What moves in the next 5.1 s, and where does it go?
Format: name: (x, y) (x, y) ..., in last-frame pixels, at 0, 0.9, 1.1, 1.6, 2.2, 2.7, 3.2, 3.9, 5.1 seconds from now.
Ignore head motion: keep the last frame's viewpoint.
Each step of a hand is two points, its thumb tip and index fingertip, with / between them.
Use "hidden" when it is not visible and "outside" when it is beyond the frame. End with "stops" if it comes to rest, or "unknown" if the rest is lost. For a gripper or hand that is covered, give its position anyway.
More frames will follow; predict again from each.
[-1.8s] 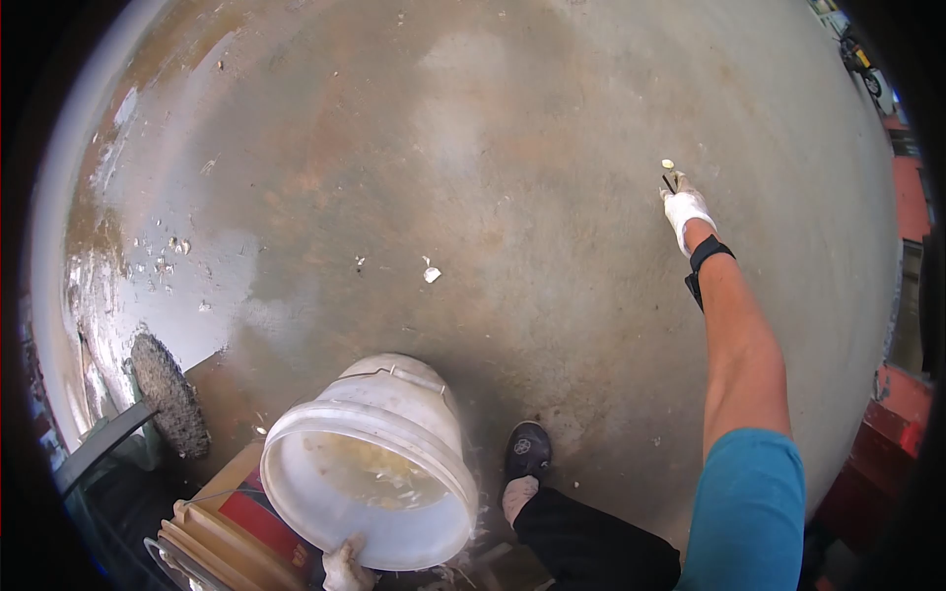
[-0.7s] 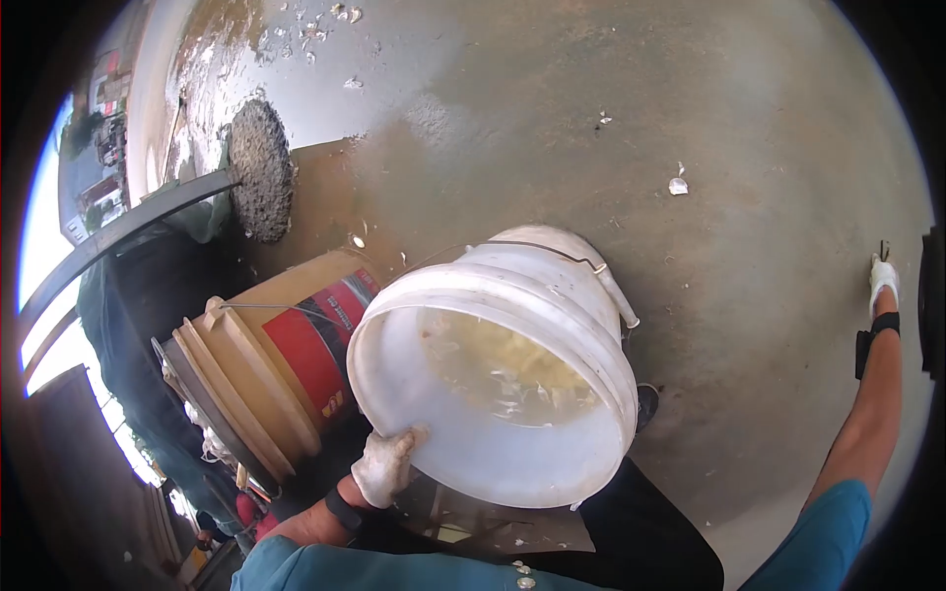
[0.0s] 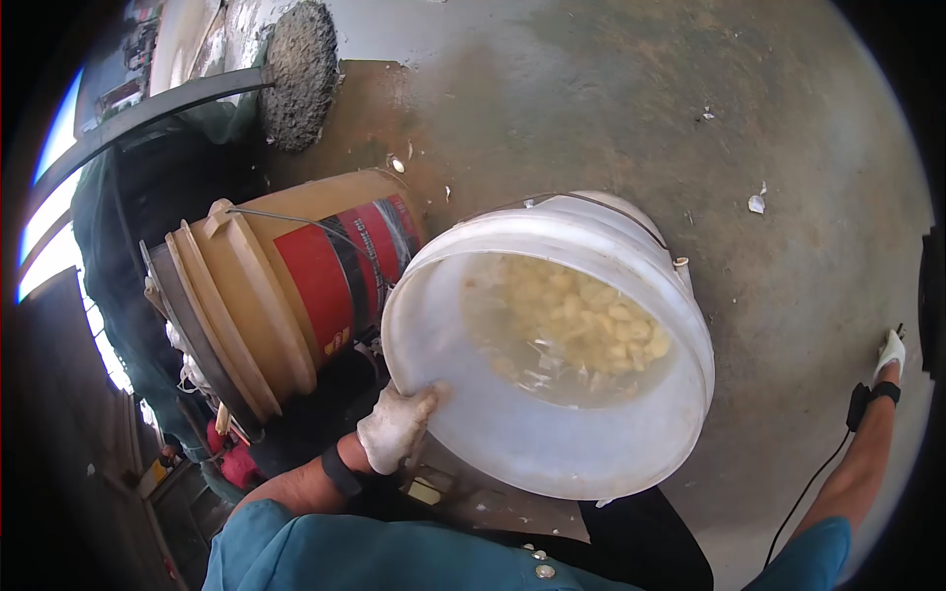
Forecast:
small dark peeling knife: (900, 329) (876, 389) (828, 542) (614, 560) outside (299, 543) (202, 397) (227, 397) (227, 397)
garlic bulb with stalk: hidden hidden hidden hidden hidden hidden (208, 405) (191, 429) (212, 469)
left hand: (441, 396)/(446, 376) (449, 390)/(454, 381) (442, 399)/(453, 393) (432, 404)/(443, 363) (264, 486)/(273, 472) (198, 429)/(191, 418) (212, 400)/(210, 392) (196, 431)/(193, 424) (202, 473)/(203, 461)
right hand: (891, 325)/(887, 331) (857, 377)/(845, 346) (804, 528)/(795, 489) (516, 549)/(526, 548) (319, 585)/outside (264, 537)/(280, 544) (199, 429)/(188, 402) (206, 440)/(180, 410) (219, 473)/(214, 446)

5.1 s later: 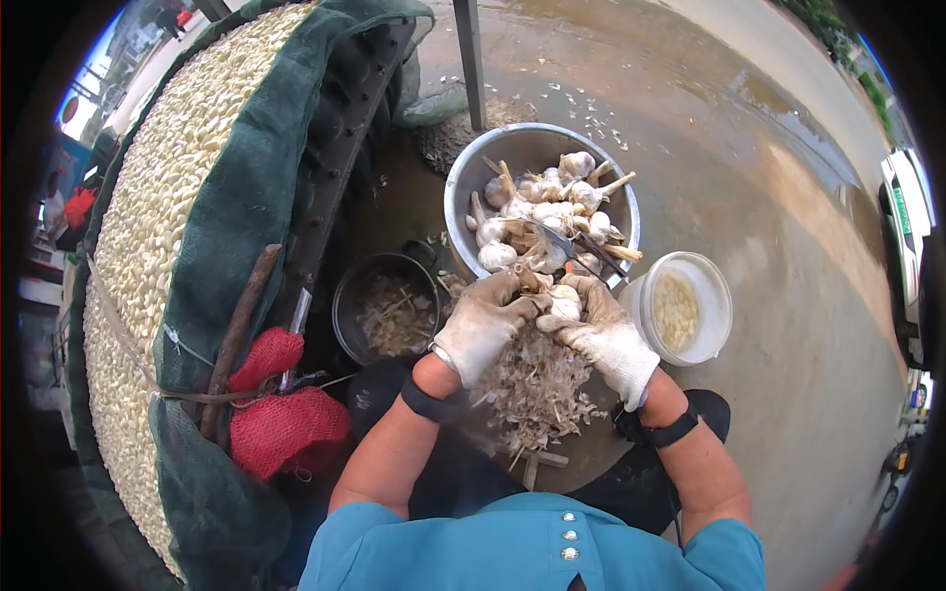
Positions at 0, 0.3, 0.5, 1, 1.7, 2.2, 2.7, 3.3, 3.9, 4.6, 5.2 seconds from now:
garlic bulb with stalk: (560, 303) (564, 334) (565, 357) (569, 387) (561, 389) (574, 398) (561, 409) (568, 416) (583, 426) (561, 436) (572, 435)
left hand: (542, 302)/(545, 290) (544, 340)/(548, 327) (541, 358)/(543, 343) (542, 381)/(539, 368) (543, 370)/(547, 364) (554, 391)/(562, 385) (552, 403)/(554, 389) (539, 384)/(550, 373) (569, 442)/(575, 402) (554, 400)/(558, 400) (560, 425)/(568, 381)
right hand: (540, 323)/(565, 283) (542, 357)/(567, 313) (548, 373)/(573, 335) (550, 401)/(572, 367) (557, 423)/(565, 388) (561, 414)/(575, 380) (583, 429)/(576, 396) (601, 447)/(582, 396) (579, 437)/(589, 389) (561, 459)/(572, 411) (598, 435)/(574, 411)

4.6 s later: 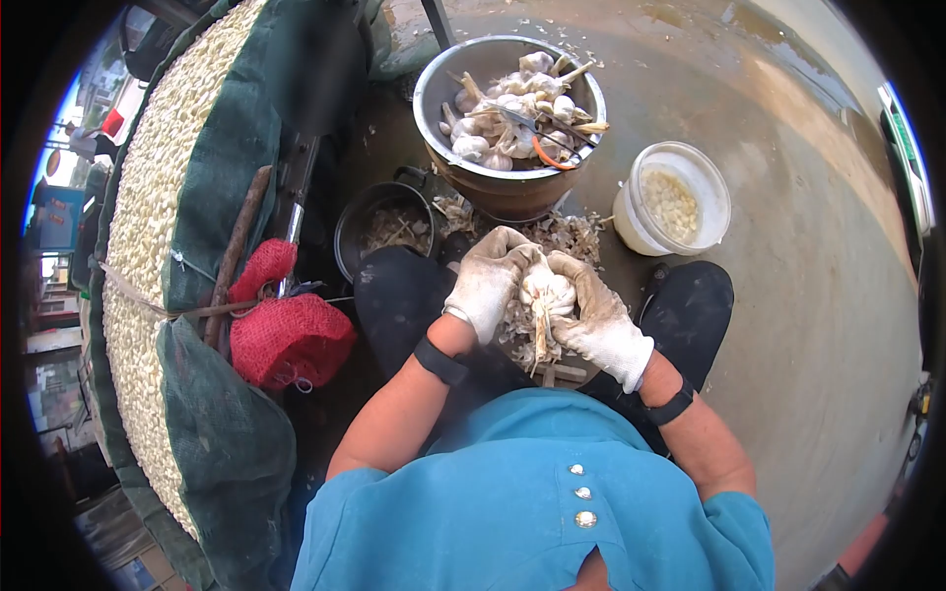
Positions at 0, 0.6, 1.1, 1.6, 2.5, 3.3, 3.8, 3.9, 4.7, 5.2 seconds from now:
garlic bulb with stalk: (545, 290) (551, 279) (539, 270) (497, 265) (481, 289) (451, 273) (453, 299) (465, 298) (511, 258) (483, 133)
handful of unpeeled garlic cloves: hidden hidden (575, 288) (584, 302) hidden hidden hidden hidden hidden (583, 246)
left hand: (531, 250)/(536, 252) (530, 257)/(540, 227) (538, 289)/(549, 243) (481, 277)/(514, 237) (467, 308)/(504, 267) (450, 298)/(453, 242) (447, 318)/(476, 266) (457, 317)/(489, 265) (508, 260)/(541, 239) (493, 145)/(489, 124)
right hand: (548, 313)/(551, 261) (577, 271)/(552, 257) (591, 274)/(560, 260) (586, 272)/(566, 260) (505, 267)/(511, 270) (454, 285)/(460, 267) (472, 309)/(465, 291) (489, 304)/(479, 288) (541, 254)/(533, 257) (566, 205)/(558, 209)

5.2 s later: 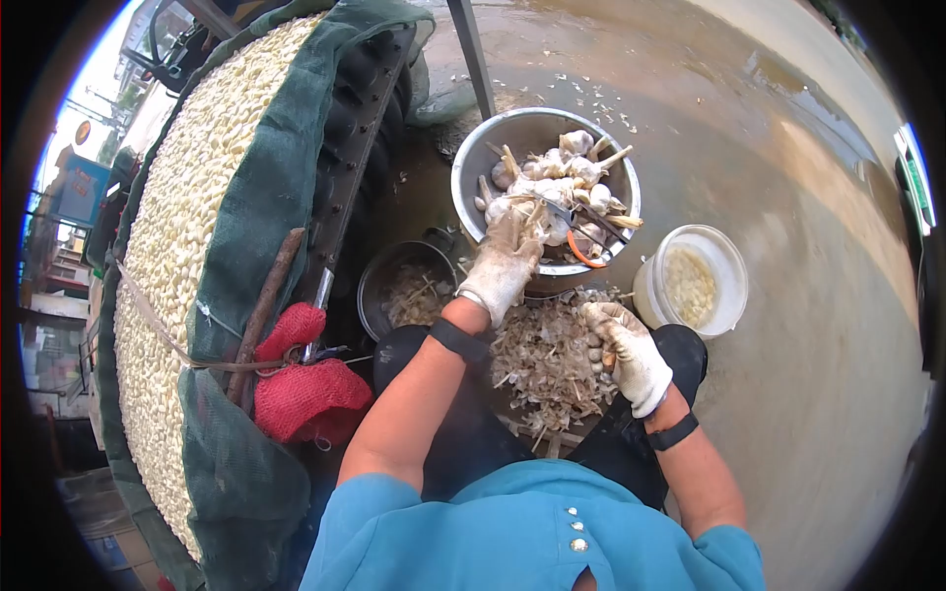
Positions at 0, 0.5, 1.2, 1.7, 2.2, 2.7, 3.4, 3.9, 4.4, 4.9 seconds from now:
small dark peeling knife: (605, 225) (605, 225) (605, 225) (605, 225) (605, 225) (605, 225) (598, 218) (614, 200) (604, 289) (557, 396)
handful of unpeeled garlic cloves: (606, 356) (602, 347) (559, 385) (572, 369) (567, 355) (541, 362) hidden hidden hidden (502, 400)
left hand: (529, 240)/(527, 215) (546, 282)/(566, 281) (552, 355)/(579, 351) (540, 360)/(557, 355) (558, 360)/(566, 348) (535, 348)/(545, 348) (522, 332)/(535, 325) (514, 347)/(531, 332) (509, 362)/(517, 352) (513, 415)/(522, 382)
right hand: (595, 316)/(586, 317) (587, 308)/(574, 307) (567, 361)/(549, 346) (587, 374)/(567, 340) (567, 361)/(566, 317) (554, 368)/(536, 331) (609, 237)/(606, 206) (615, 224)/(618, 213) (602, 313)/(607, 310) (569, 411)/(564, 407)

